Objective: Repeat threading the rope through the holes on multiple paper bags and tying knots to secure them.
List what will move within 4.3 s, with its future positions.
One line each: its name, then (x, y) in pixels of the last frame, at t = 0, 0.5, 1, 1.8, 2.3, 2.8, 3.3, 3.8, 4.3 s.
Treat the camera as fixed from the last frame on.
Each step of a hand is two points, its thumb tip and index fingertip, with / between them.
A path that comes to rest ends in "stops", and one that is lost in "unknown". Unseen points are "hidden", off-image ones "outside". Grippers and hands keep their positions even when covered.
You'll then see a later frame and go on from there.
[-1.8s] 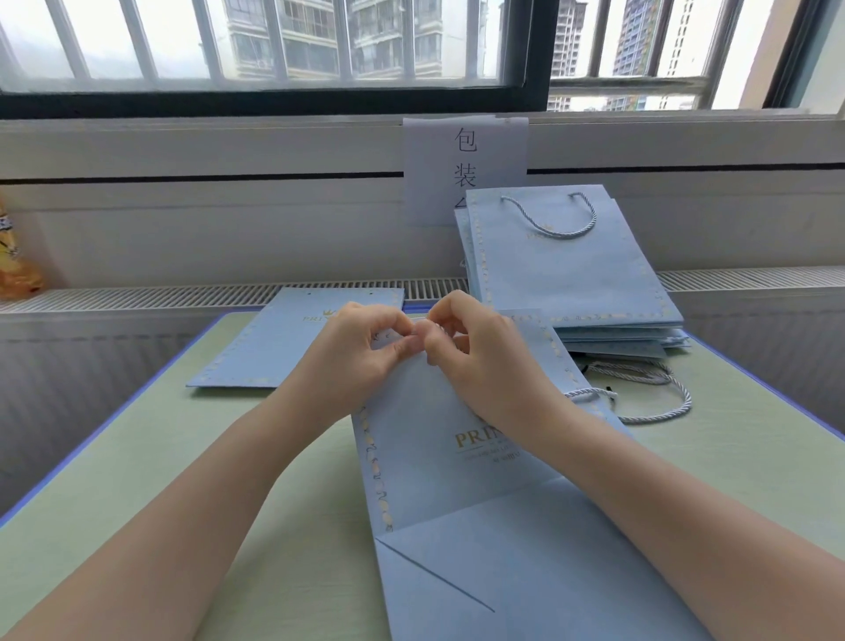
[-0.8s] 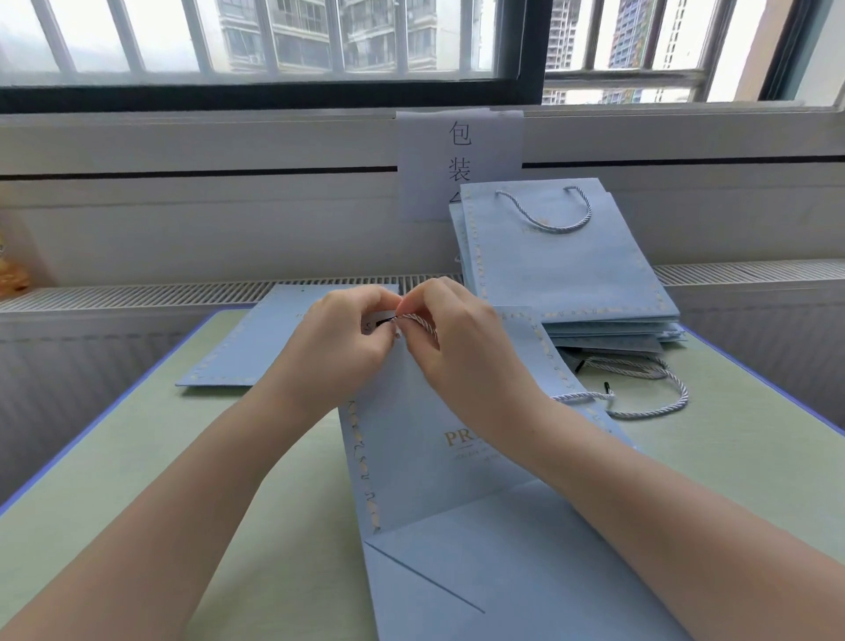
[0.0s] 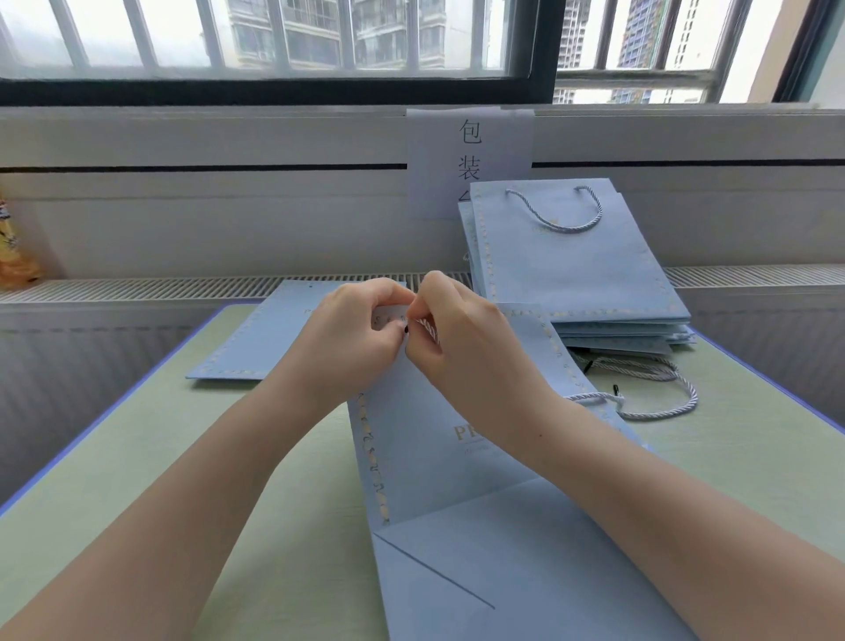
light blue paper gift bag: (504, 505) (500, 510) (490, 517) (481, 519) (484, 520) (485, 525) (482, 524) (489, 515) (484, 516)
twisted silver-blue rope handle: (428, 329) (420, 347) (413, 359) (404, 368) (428, 421) (445, 437) (442, 447) (391, 382) (385, 375)
left hand: (404, 321)/(428, 308) (372, 334)/(412, 324) (375, 338)/(406, 342) (339, 348)/(392, 343) (359, 344)/(412, 337) (372, 349)/(398, 362) (381, 362)/(386, 386) (394, 339)/(396, 354) (390, 347)/(383, 362)
right hand: (419, 322)/(422, 324) (404, 338)/(406, 346) (385, 351)/(383, 336) (385, 364)/(392, 367) (375, 364)/(384, 358) (376, 391)/(387, 387) (363, 392)/(392, 381) (377, 399)/(401, 384) (396, 351)/(414, 374)

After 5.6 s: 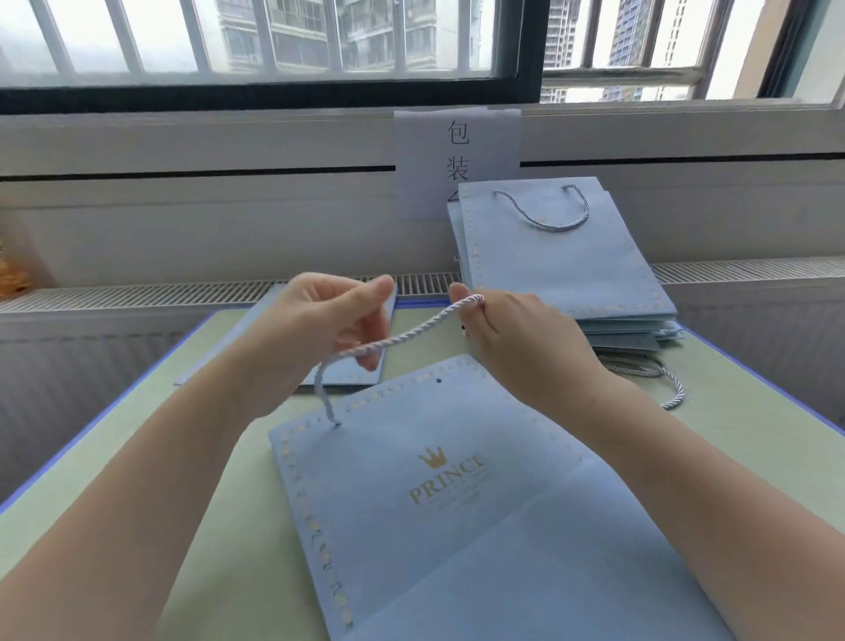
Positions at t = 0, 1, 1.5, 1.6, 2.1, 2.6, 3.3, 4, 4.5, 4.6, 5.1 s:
light blue paper gift bag: (488, 529) (479, 541) (466, 536) (464, 538) (458, 529) (457, 530) (456, 529) (471, 529) (428, 467) (430, 459) (488, 276)
twisted silver-blue rope handle: (403, 336) (434, 525) (422, 558) (418, 563) (412, 564) (407, 572) (403, 557) (419, 331) (427, 420) (422, 415) (488, 245)
left hand: (405, 285)/(385, 338) (398, 394)/(412, 392) (400, 368)/(403, 394) (398, 367)/(401, 392) (382, 366)/(376, 378) (399, 360)/(404, 380) (416, 345)/(408, 388) (417, 363)/(380, 386) (348, 266)/(330, 301) (336, 260)/(327, 280) (475, 440)/(464, 290)
right hand: (453, 289)/(481, 332) (431, 347)/(432, 345) (401, 374)/(407, 382) (396, 376)/(401, 381) (390, 374)/(402, 370) (387, 372)/(385, 365) (388, 375)/(398, 366) (434, 293)/(437, 295) (445, 331)/(447, 321) (447, 322)/(443, 337) (597, 213)/(587, 220)

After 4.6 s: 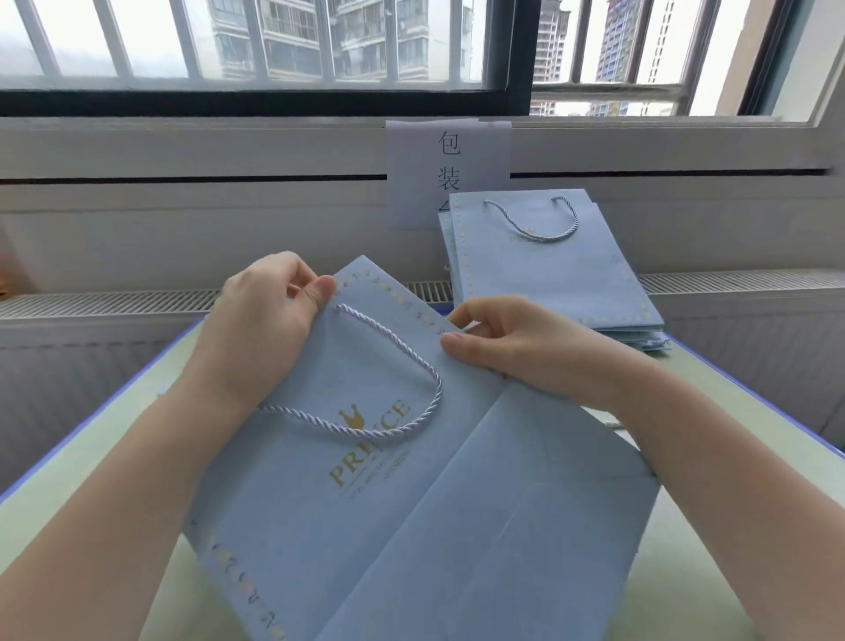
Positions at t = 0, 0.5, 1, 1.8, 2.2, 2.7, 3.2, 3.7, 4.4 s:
light blue paper gift bag: (420, 473) (478, 289) (434, 209) (405, 198) (499, 210) (551, 240) (548, 254) stops
twisted silver-blue rope handle: (412, 427) (478, 256) (457, 139) hidden hidden hidden hidden hidden hidden
light blue paper gift bag: (278, 335) (278, 335) (278, 335) (278, 335) (278, 335) (278, 335) (287, 337) (315, 303) (388, 464)
twisted silver-blue rope handle: (615, 426) (615, 426) (615, 426) (615, 426) (615, 426) (615, 426) (615, 426) (660, 386) (464, 370)
left hand: (326, 270)/(317, 290) (465, 453)/(455, 302) (350, 292)/(353, 244) (340, 270)/(339, 258) (395, 330)/(376, 304) (366, 383)/(338, 359) (371, 371)/(358, 361) (349, 314)/(336, 327) (472, 386)/(436, 417)
right hand: (437, 333)/(433, 349) (585, 227)/(576, 233) (410, 312)/(383, 348) (458, 291)/(462, 302) (517, 277)/(516, 293) (576, 284)/(564, 304) (570, 317)/(548, 313) (512, 391)/(519, 390) (460, 362)/(435, 378)

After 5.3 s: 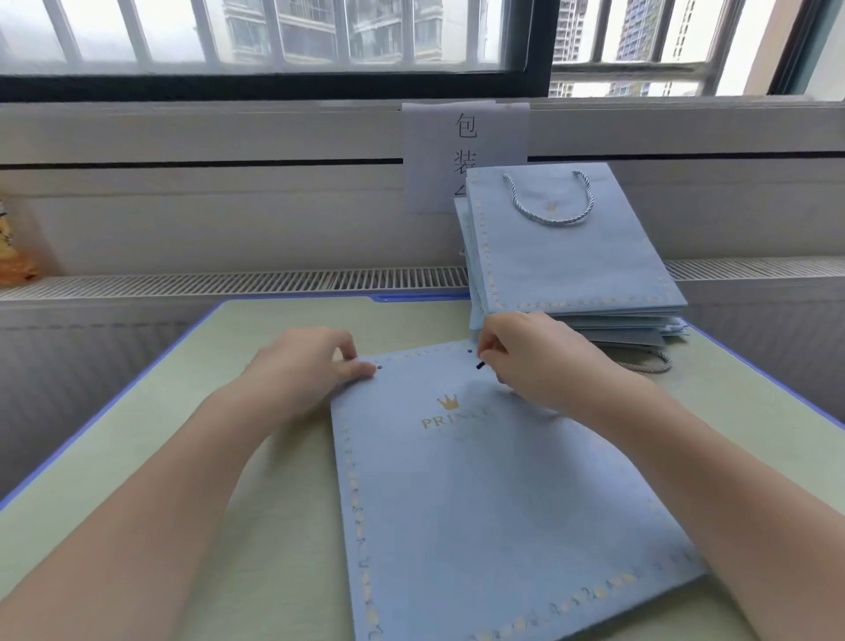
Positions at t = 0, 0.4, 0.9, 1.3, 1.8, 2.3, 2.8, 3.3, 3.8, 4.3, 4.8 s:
light blue paper gift bag: (502, 496) (509, 509) (509, 501) (536, 497) (502, 501) (504, 504) (508, 504) stops
twisted silver-blue rope handle: (483, 363) (588, 374) (448, 356) (578, 414) (564, 385) (568, 387) (568, 389) (573, 387) (571, 386) (579, 378) (566, 387)
left hand: (375, 359)/(351, 361) (402, 368)/(383, 365) (373, 387)/(383, 374) (408, 376)/(405, 373) (412, 365)/(412, 357) (397, 364)/(412, 354) (381, 362)/(399, 362) (385, 363)/(386, 361) (376, 370)/(388, 363) (401, 351)/(397, 366) (379, 341)/(372, 356)
right hand: (500, 346)/(487, 357) (437, 372)/(426, 379) (449, 346)/(441, 352) (451, 354)/(447, 366) (428, 376)/(424, 373) (437, 379)/(416, 372) (396, 363)/(391, 362) (396, 359)/(392, 336) (395, 358)/(388, 340) (403, 369)/(412, 347) (390, 359)/(407, 362)

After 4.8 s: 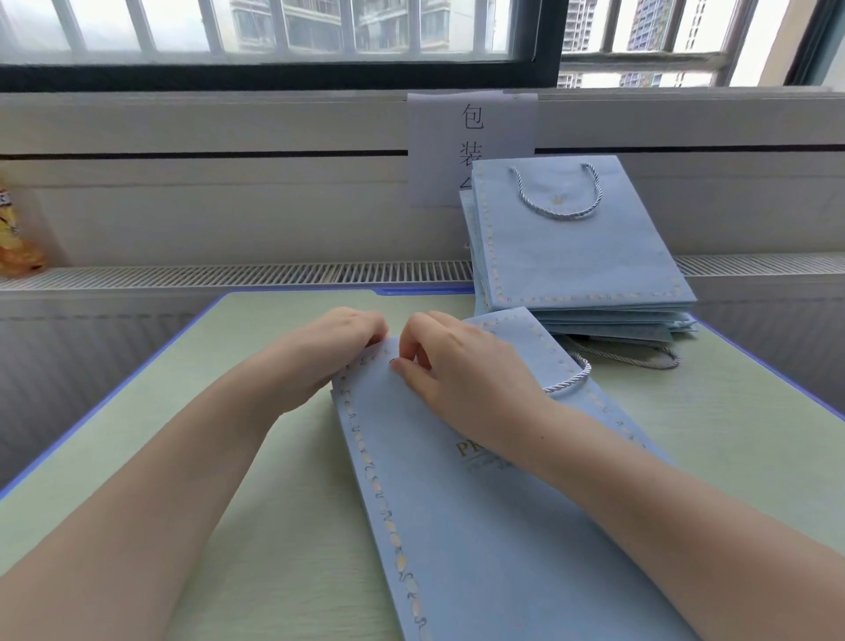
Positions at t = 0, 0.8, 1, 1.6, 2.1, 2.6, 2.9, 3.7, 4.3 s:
light blue paper gift bag: (512, 496) (516, 502) (513, 502) (475, 511) (465, 489) (471, 502) (470, 497) (455, 521) (388, 528)
twisted silver-blue rope handle: (572, 381) (413, 397) (409, 367) (432, 298) (432, 298) (478, 394) (476, 411) (455, 466) (434, 471)
left hand: (382, 334)/(374, 348) (375, 332)/(337, 359) (401, 324)/(364, 357) (378, 383)/(346, 381) (429, 297)/(433, 331) (416, 361)/(404, 356) (415, 342)/(384, 357) (413, 363)/(404, 371) (413, 370)/(411, 376)
right hand: (392, 351)/(409, 355) (436, 383)/(443, 391) (428, 353)/(437, 358) (482, 231)/(478, 236) (456, 308)/(450, 317) (486, 298)/(465, 299) (485, 311)/(466, 310) (417, 361)/(417, 360) (425, 375)/(414, 377)

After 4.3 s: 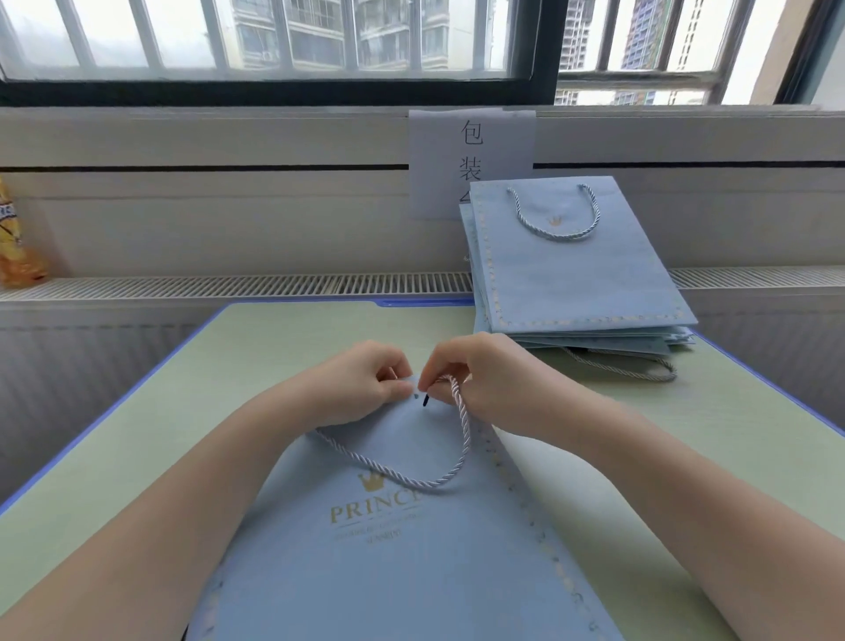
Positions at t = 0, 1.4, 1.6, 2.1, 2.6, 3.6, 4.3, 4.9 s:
light blue paper gift bag: (389, 542) (411, 541) (408, 544) (416, 546) (438, 539) (482, 532) (484, 531) (480, 522)
twisted silver-blue rope handle: (436, 484) (431, 499) (425, 496) (427, 504) (425, 503) (476, 500) (450, 477) (440, 414)
left hand: (415, 382)/(413, 389) (399, 374)/(404, 383) (378, 378)/(409, 384) (394, 385)/(409, 379) (386, 367)/(396, 370) (389, 395)/(396, 383) (396, 392)/(401, 376) (376, 380)/(390, 382)
right hand: (427, 388)/(416, 390) (406, 386)/(397, 365) (398, 376)/(406, 367) (397, 380)/(402, 361) (406, 376)/(406, 369) (418, 388)/(407, 373) (400, 416)/(393, 418) (414, 344)/(486, 367)

